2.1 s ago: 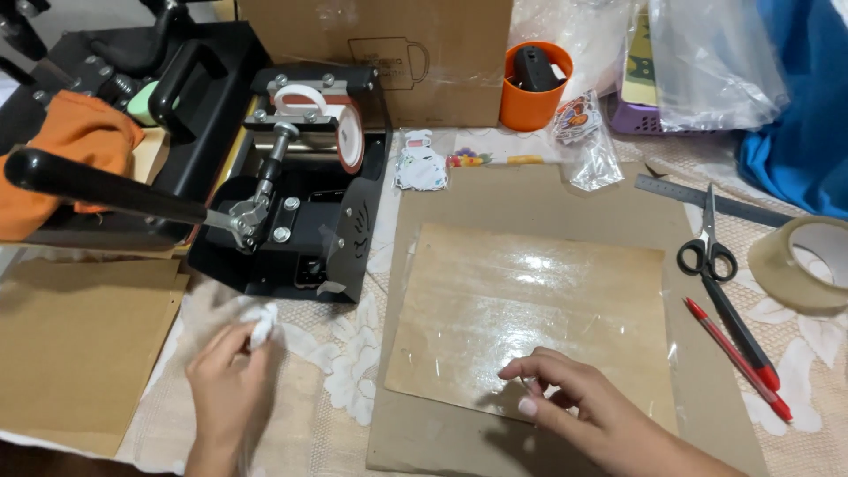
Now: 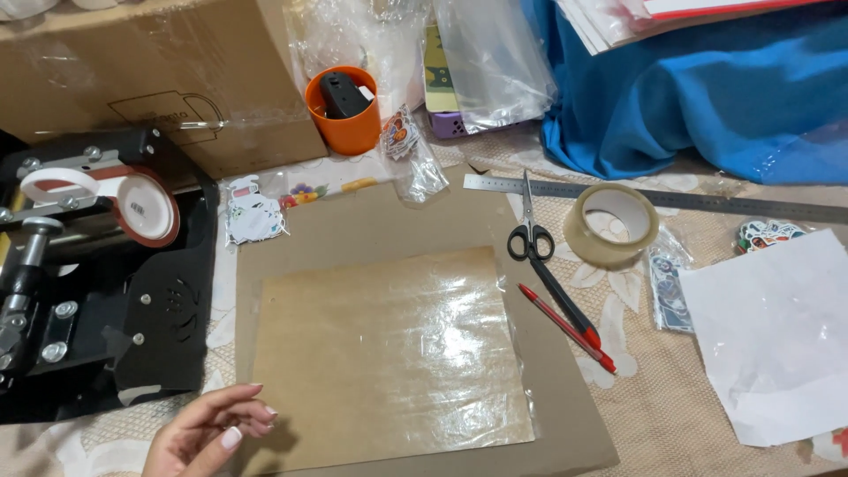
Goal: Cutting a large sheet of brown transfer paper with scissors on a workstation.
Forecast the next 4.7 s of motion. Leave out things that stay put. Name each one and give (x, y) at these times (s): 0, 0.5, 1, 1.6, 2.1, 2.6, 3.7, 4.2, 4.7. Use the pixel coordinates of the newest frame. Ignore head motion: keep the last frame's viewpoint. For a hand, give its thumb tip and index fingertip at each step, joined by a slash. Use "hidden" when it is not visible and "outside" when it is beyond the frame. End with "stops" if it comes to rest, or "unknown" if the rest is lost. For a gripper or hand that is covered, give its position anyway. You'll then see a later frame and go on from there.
glossy brown paper sheet: (387, 355) (387, 355) (387, 355) (387, 355) (394, 360) (387, 362) (286, 206) (256, 247) (228, 276)
left hand: (236, 433)/(253, 389) (217, 435)/(235, 389) (219, 437)/(229, 402) outside/(224, 449) outside/(344, 476) outside (352, 378)/(373, 388) (359, 380)/(385, 409) (335, 377)/(363, 414)

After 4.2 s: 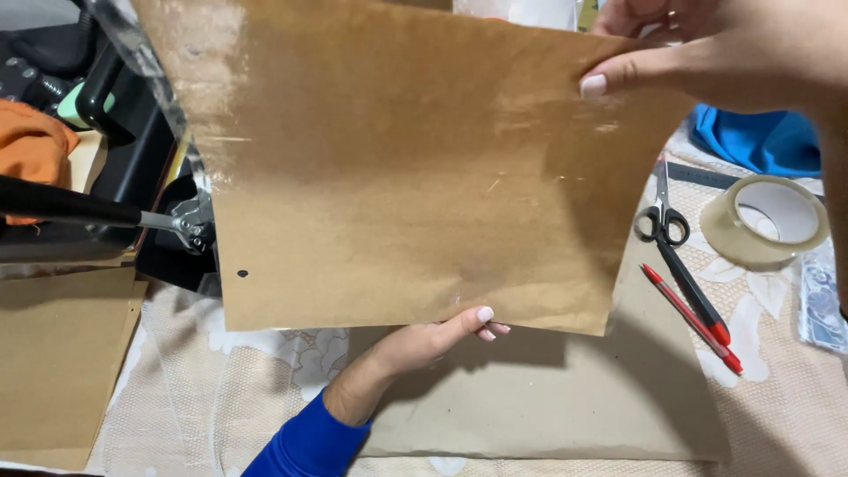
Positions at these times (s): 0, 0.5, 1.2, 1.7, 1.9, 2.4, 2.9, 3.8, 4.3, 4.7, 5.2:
glossy brown paper sheet: (417, 166) (372, 194) (355, 194) (343, 199) (335, 210) (331, 226) (343, 224) (350, 231) (349, 232) (346, 236) (344, 238)
black-handled scissors: (661, 209) (661, 209) (653, 205) (671, 216) (621, 356) (584, 363) (584, 376) (587, 377) (587, 371) stops
left hand: (483, 310)/(495, 345) (456, 304)/(472, 346) (451, 308)/(470, 350) (439, 308)/(457, 346) (436, 319)/(457, 356) (438, 327)/(459, 362) (443, 336)/(466, 370) (446, 337)/(470, 372) stops

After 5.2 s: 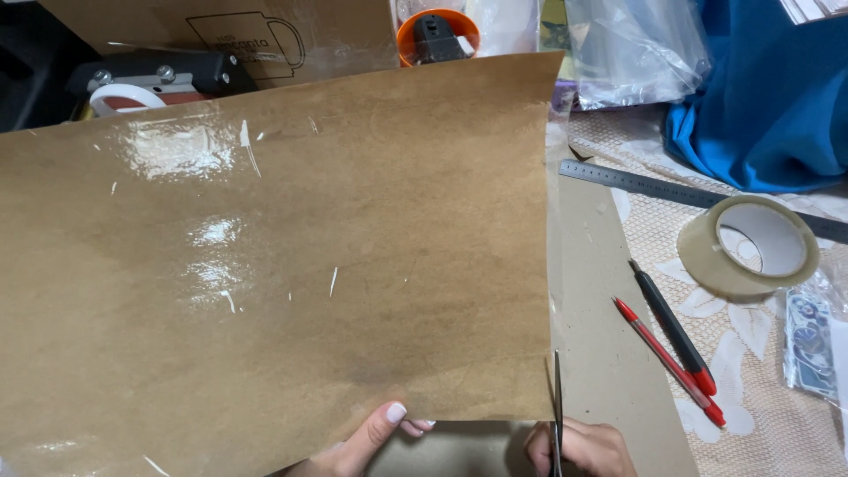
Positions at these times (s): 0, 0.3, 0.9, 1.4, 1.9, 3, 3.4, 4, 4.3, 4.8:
glossy brown paper sheet: (272, 278) (271, 278) (271, 277) (271, 275) (279, 282) (312, 299) (312, 298) (312, 298) (309, 299) (304, 300)
black-handled scissors: (556, 437) (556, 437) (555, 433) (557, 440) (561, 453) (585, 434) (585, 430) (585, 434) (585, 431) (585, 423)
left hand: (396, 402)/(419, 440) (395, 404)/(418, 443) (395, 403)/(417, 441) (391, 399)/(414, 442) (400, 404)/(420, 452) (422, 433)/(431, 465) stops
right hand: (540, 469)/outside (541, 465)/outside (501, 471)/outside (532, 468)/outside (525, 476)/(548, 473) (535, 465)/(541, 435) (544, 469)/(548, 445) (544, 469)/(560, 455) (547, 471)/(550, 443) (546, 465)/(562, 459)

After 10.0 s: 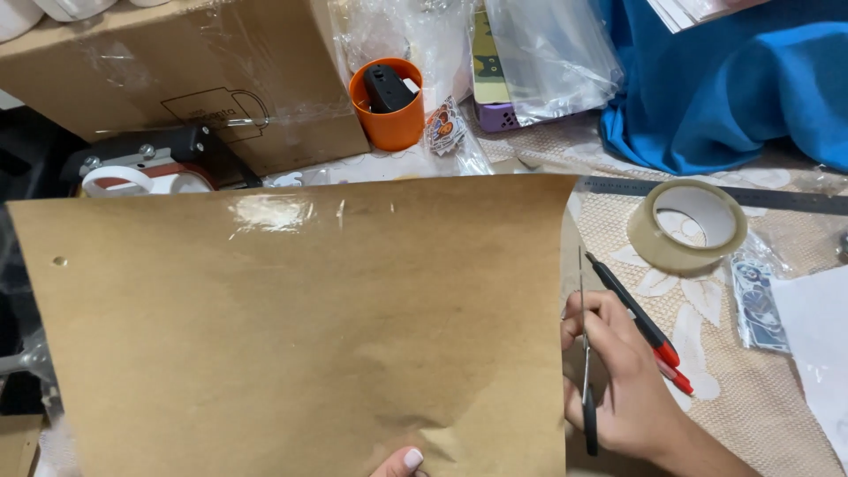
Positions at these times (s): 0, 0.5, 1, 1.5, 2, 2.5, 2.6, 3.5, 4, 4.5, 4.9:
glossy brown paper sheet: hidden (301, 338) (397, 378) stops
black-handled scissors: (586, 358) (633, 371) (537, 422) (479, 400) (476, 363) (609, 328) (607, 326) (566, 358) stops
right hand: (571, 379)/(565, 348) (588, 398)/(582, 365) (552, 409)/(537, 375) (523, 377)/(481, 338) (513, 358)/(473, 309) (601, 361)/(612, 309) (613, 360)/(621, 306) (444, 364)/(455, 368) (457, 323)/(445, 316) (432, 342)/(404, 365) (460, 347)/(452, 333)

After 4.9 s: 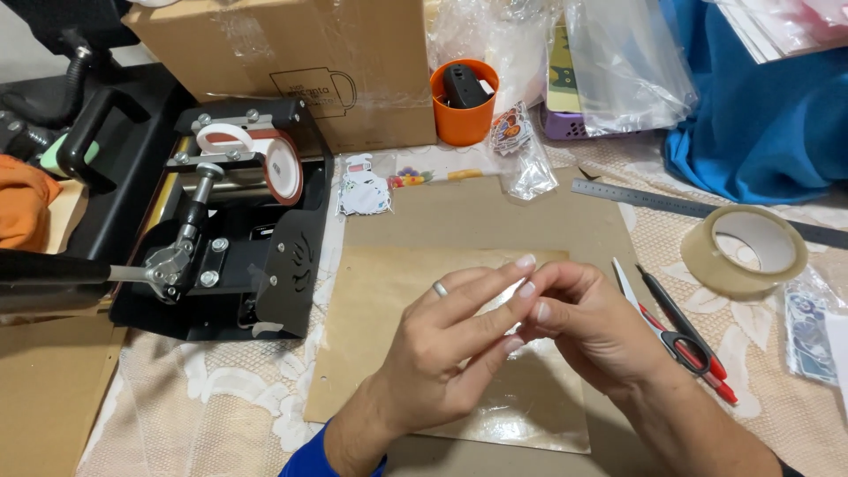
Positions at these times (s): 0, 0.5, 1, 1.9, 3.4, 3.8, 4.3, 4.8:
glossy brown paper sheet: (448, 342) (448, 342) (458, 329) (450, 322) (377, 318) (369, 326) stops
black-handled scissors: (649, 322) (649, 322) (649, 322) (642, 323) (599, 287) (600, 282) (602, 272) (606, 262)
left hand: (505, 328)/(531, 294) (362, 364)/(310, 306) (272, 397)/(289, 379) (444, 376)/(447, 380) (404, 397)/(420, 440) (398, 400)/(418, 438) stops
right hand: (532, 308)/(521, 299) (736, 326)/(703, 292) (689, 345)/(665, 317) (641, 383)/(645, 324) (576, 347)/(595, 340) (576, 344)/(594, 340) (572, 353)/(584, 322) (571, 347)/(594, 338)

